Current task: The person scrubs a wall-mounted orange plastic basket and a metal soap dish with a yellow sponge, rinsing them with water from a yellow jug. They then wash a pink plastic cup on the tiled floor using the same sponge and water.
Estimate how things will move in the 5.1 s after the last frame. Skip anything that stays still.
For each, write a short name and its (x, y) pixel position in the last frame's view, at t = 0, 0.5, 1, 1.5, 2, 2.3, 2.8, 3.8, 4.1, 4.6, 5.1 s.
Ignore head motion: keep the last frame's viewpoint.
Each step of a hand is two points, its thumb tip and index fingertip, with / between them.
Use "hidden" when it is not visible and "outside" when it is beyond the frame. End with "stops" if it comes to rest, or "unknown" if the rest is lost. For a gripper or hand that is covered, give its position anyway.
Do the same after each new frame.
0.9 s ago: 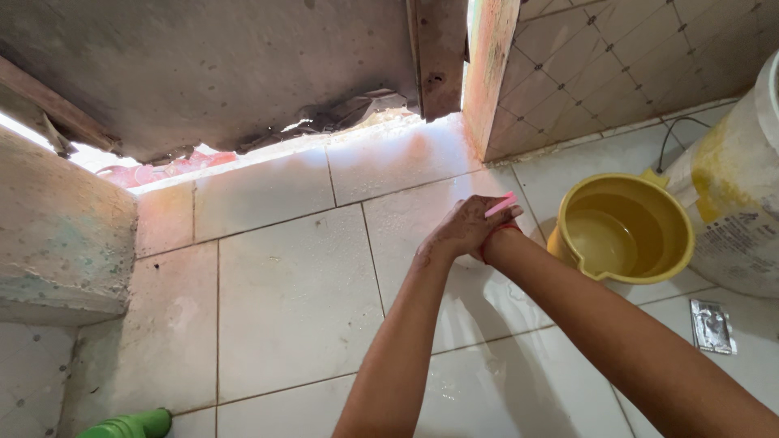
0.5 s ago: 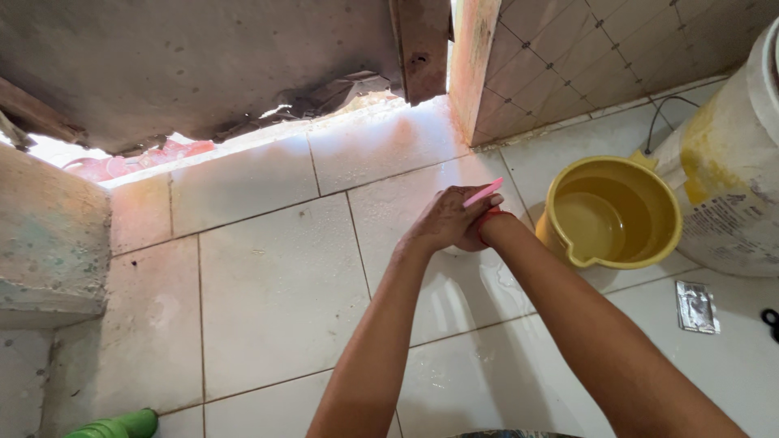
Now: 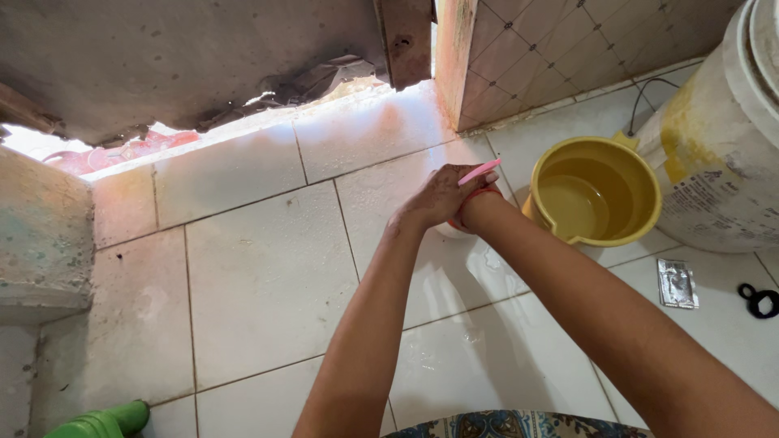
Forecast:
pink plastic cup with lid: (470, 190) (466, 198) (472, 197) (474, 194) (479, 183) (477, 186) (480, 183) (485, 187) (483, 193) (486, 193) (482, 187)
left hand: (492, 173)/(495, 181) (487, 182)/(487, 182) (498, 176)/(487, 188) (498, 181)/(496, 174) (495, 162)/(490, 189) (499, 169)/(497, 169) (494, 165)/(495, 176) (500, 172)/(497, 191) (511, 175)/(503, 189) (505, 173)/(508, 178) (520, 187)/(515, 176)

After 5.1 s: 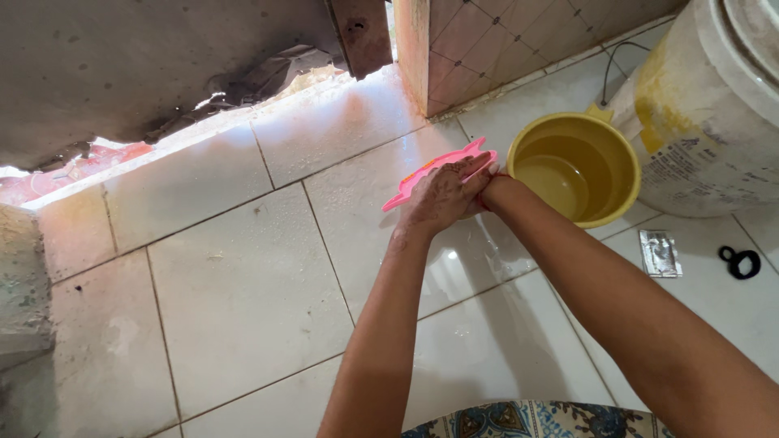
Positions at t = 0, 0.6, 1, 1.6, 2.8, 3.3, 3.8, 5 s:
pink plastic cup with lid: (455, 178) (451, 180) (465, 182) (450, 199) (451, 194) (454, 194) stops
yellow sponge: hidden (463, 228) (485, 219) (533, 186) (480, 176) (458, 209) (469, 194) (443, 227)
left hand: (494, 175)/(488, 163) (493, 170)/(485, 173) (497, 160)/(479, 190) (472, 174)/(465, 170) (446, 189)/(473, 170) (447, 191)/(462, 180) (440, 190)/(468, 173) (434, 193)/(469, 182)
right hand: (452, 205)/(446, 189) (477, 214)/(461, 214) (502, 207)/(483, 201) (541, 202)/(534, 184) (465, 229)/(440, 212) (466, 236)/(447, 219) (462, 232)/(437, 217) (460, 245)/(456, 235)

